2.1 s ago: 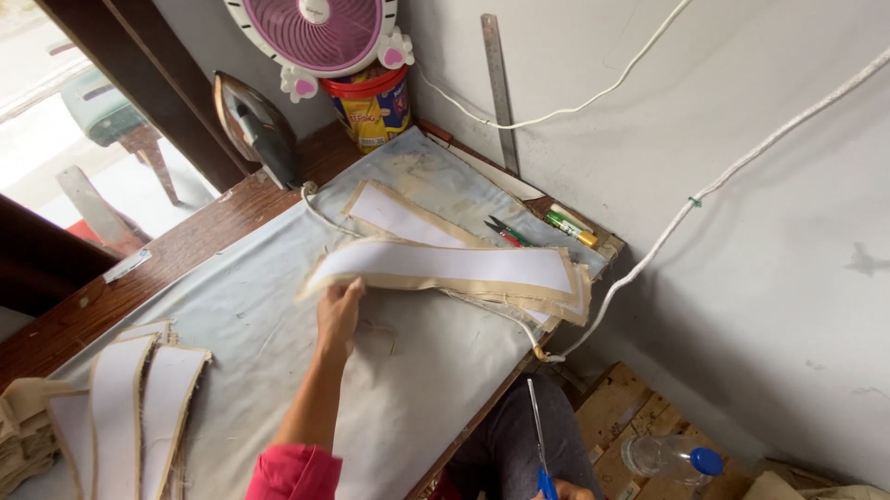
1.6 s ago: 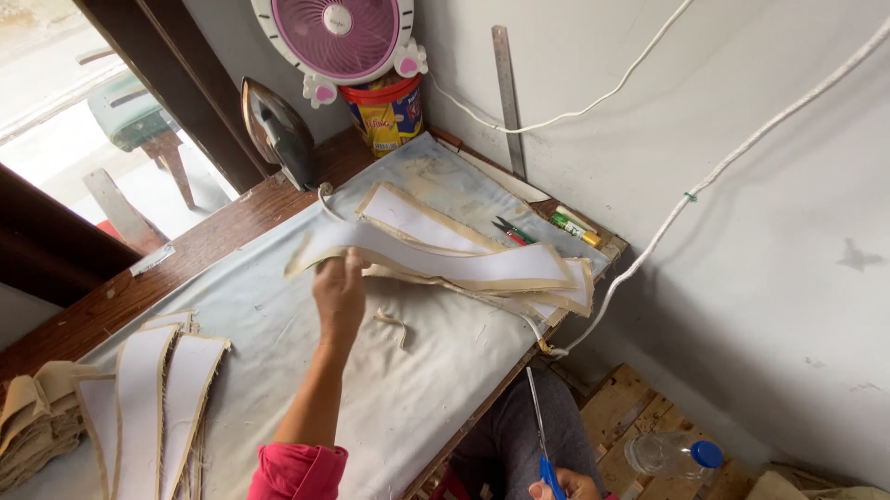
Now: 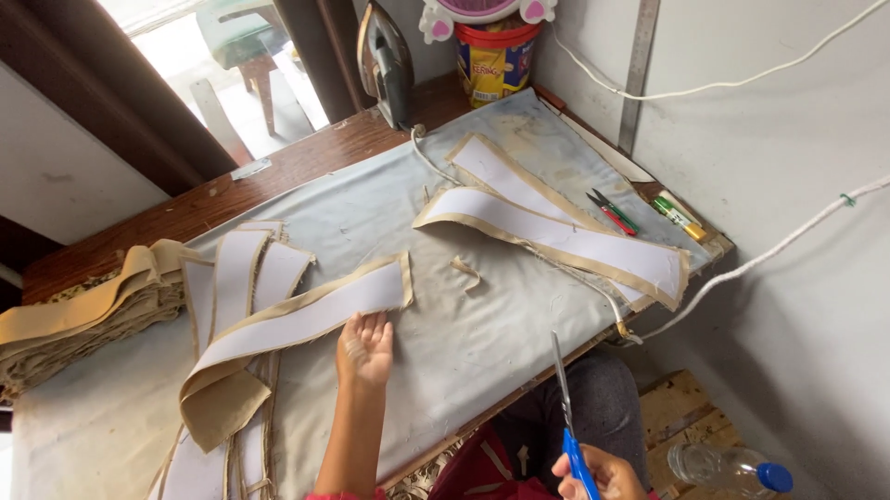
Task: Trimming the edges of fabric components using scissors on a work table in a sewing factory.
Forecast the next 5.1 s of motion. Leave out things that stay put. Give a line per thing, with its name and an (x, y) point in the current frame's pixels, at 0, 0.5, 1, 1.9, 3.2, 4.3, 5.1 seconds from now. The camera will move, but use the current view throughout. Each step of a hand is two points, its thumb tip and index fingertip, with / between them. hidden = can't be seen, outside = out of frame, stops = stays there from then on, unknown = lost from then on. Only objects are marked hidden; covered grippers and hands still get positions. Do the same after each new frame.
blue-handled scissors: (569, 424) hidden hidden (522, 427) (534, 426) (525, 403) (500, 387)
white fabric strip with beige border: (285, 324) (279, 321) (332, 339) (374, 400) (387, 416) (387, 415) (389, 405)
left hand: (356, 318)/(363, 310) (320, 294)/(324, 300) (415, 300)/(430, 296) (452, 362)/(458, 340) (472, 385)/(491, 371) (470, 386)/(485, 375) (446, 373)/(431, 356)

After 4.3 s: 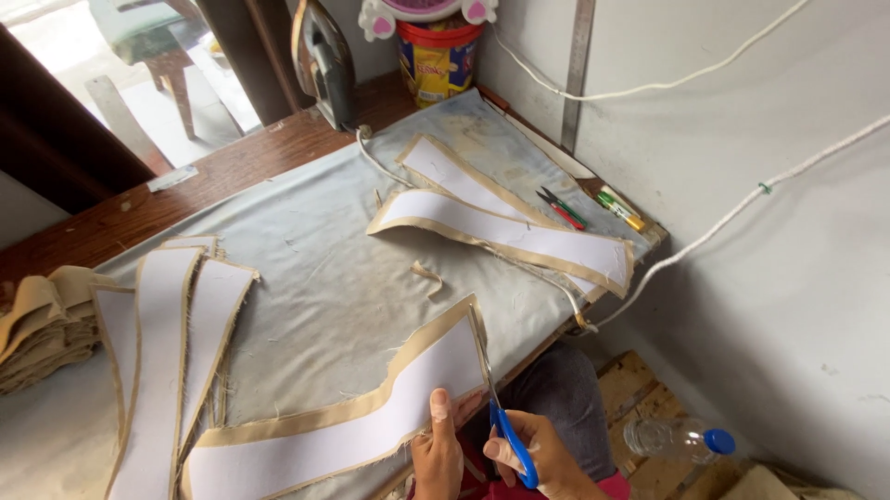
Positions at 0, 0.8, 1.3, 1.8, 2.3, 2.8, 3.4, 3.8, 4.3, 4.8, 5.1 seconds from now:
blue-handled scissors: (495, 401) (470, 389) (478, 384) (493, 389) (468, 437) (461, 449) (459, 447) (460, 445) (463, 450) (465, 459) (465, 461)
white fabric strip with beige border: (355, 435) (357, 424) (362, 429) (214, 237) (308, 289) (306, 306) stops
left hand: (440, 392)/(453, 378) (415, 383)/(396, 366) (426, 393)/(409, 383) (257, 245)/(245, 227) (358, 357)/(342, 340) (355, 381)/(353, 367) (363, 385)/(362, 366) (361, 385)/(361, 367) (356, 384)/(358, 365) (337, 379)/(343, 366) (337, 379)/(342, 366)
right hand: (483, 440)/(495, 451) (456, 419)/(466, 431) (465, 423)/(484, 433) (483, 430)/(485, 440) (466, 480)/(483, 486) outside/(482, 495) (460, 497)/(483, 495) (461, 498)/(492, 491) outside outside outside

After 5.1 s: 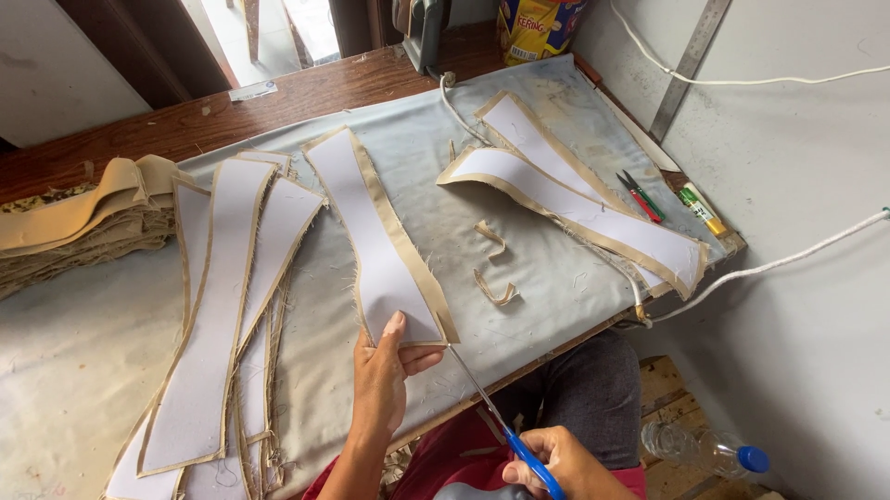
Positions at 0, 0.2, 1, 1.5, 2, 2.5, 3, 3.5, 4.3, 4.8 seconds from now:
white fabric strip with beige border: (374, 242) (373, 242) (375, 250) (381, 260) (385, 261) (404, 282) (406, 285) (425, 299) (423, 296) (418, 294)
left hand: (398, 316)/(399, 305) (399, 316)/(400, 306) (405, 332)/(411, 316) (427, 351)/(429, 336) (430, 350)/(433, 334) (447, 371)/(424, 314) (445, 374)/(427, 317) (462, 394)/(448, 335) (462, 400)/(447, 340) (453, 366)/(437, 317)
right hand: (498, 470)/(531, 475) (497, 470)/(534, 474) (503, 474)/(518, 481) (492, 455)/(514, 466) (492, 451)/(519, 466) (495, 457)/(508, 461) (494, 459)/(518, 473) (499, 458)/(515, 474) (492, 461)/(520, 482) (496, 467)/(517, 476)

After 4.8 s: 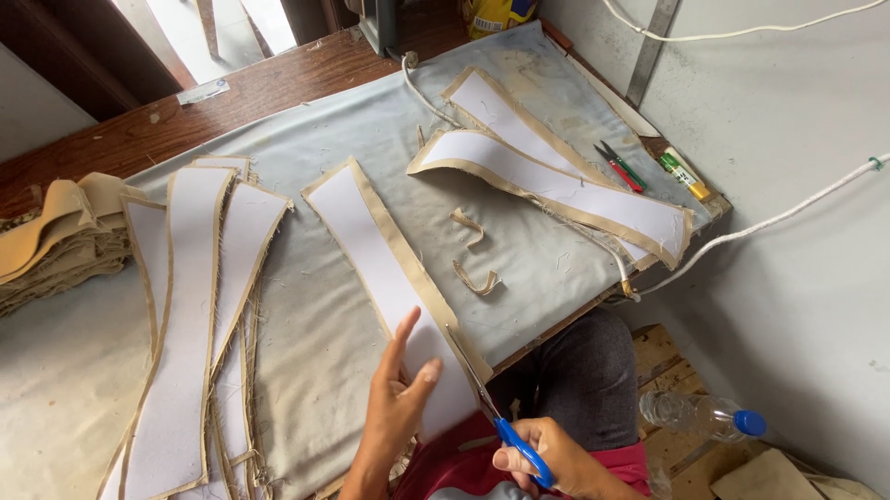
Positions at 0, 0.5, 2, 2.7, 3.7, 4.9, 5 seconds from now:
blue-handled scissors: (495, 412) (491, 409) (478, 299) (473, 306) (479, 309) (478, 315) (479, 317)
white fabric strip with beige border: (394, 292) (406, 303) (408, 209) (415, 227) (420, 232) (423, 246) (425, 250)
left hand: (436, 363)/(417, 313) (452, 382)/(429, 324) (424, 252)/(400, 160) (412, 224)/(421, 188) (431, 241)/(422, 179) (419, 239)/(419, 186) (428, 250)/(423, 185)
right hand: (491, 456)/(514, 464) (484, 451)/(512, 471) (468, 345)/(478, 347) (469, 345)/(489, 365) (467, 349)/(487, 367) (467, 358)/(499, 369) (468, 359)/(489, 368)

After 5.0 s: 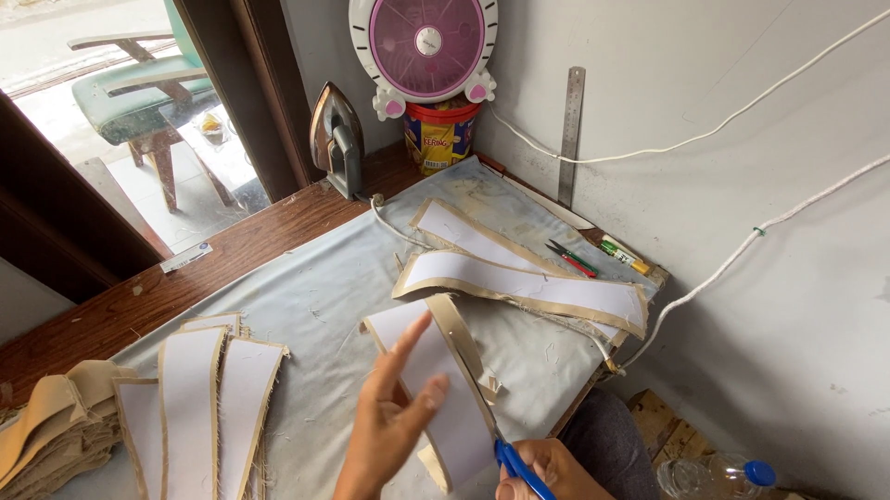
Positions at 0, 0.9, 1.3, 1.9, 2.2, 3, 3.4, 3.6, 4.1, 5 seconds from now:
blue-handled scissors: (495, 432) (502, 433) (504, 429) (502, 432) (493, 439) (499, 429) (496, 431) (495, 430) (497, 436) (517, 428)
white fabric strip with beige border: (439, 381) (449, 384) (449, 373) (447, 377) (437, 392) (454, 398) (456, 410) (457, 411) (458, 415) (480, 408)
left hand: (442, 380)/(427, 321) (467, 395)/(438, 321) (465, 399)/(438, 321) (464, 403)/(433, 321) (438, 379)/(432, 339) (457, 400)/(443, 330) (455, 393)/(438, 337) (460, 398)/(442, 337) (462, 398)/(442, 338) (489, 413)/(480, 354)
right hand: (495, 481)/(518, 486) (493, 476)/(536, 485) (499, 476)/(510, 479) (520, 477)/(514, 480) (490, 487)/(513, 498) (490, 484)/(510, 487) (497, 481)/(506, 485) (503, 470)/(503, 470) (488, 480)/(514, 487) (499, 472)/(517, 480)

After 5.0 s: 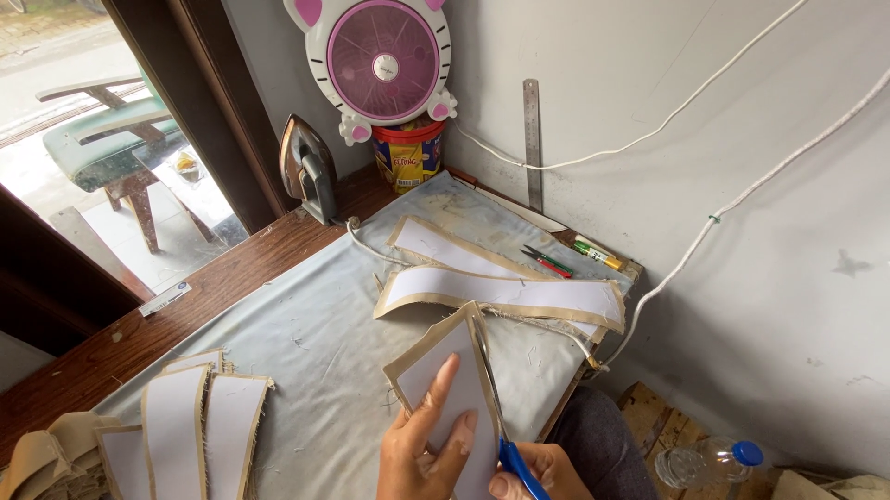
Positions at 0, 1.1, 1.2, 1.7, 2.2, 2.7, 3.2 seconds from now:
blue-handled scissors: (502, 433) (517, 422) (517, 422) (523, 411) (610, 357) (503, 399) (507, 453)
white fabric strip with beige border: (459, 417) (475, 417) (476, 417) (458, 431) (531, 463) outside outside
left hand: (469, 421)/(454, 364) (485, 436)/(488, 380) (486, 436)/(489, 380) (452, 413)/(462, 376) (484, 490)/(503, 464) outside (421, 478)/(450, 464)
right hand: (488, 479)/(507, 484) (503, 461)/(507, 464) (501, 460)/(507, 467) (513, 458)/(526, 469) (572, 401)/(567, 402) (477, 445)/(475, 467) outside

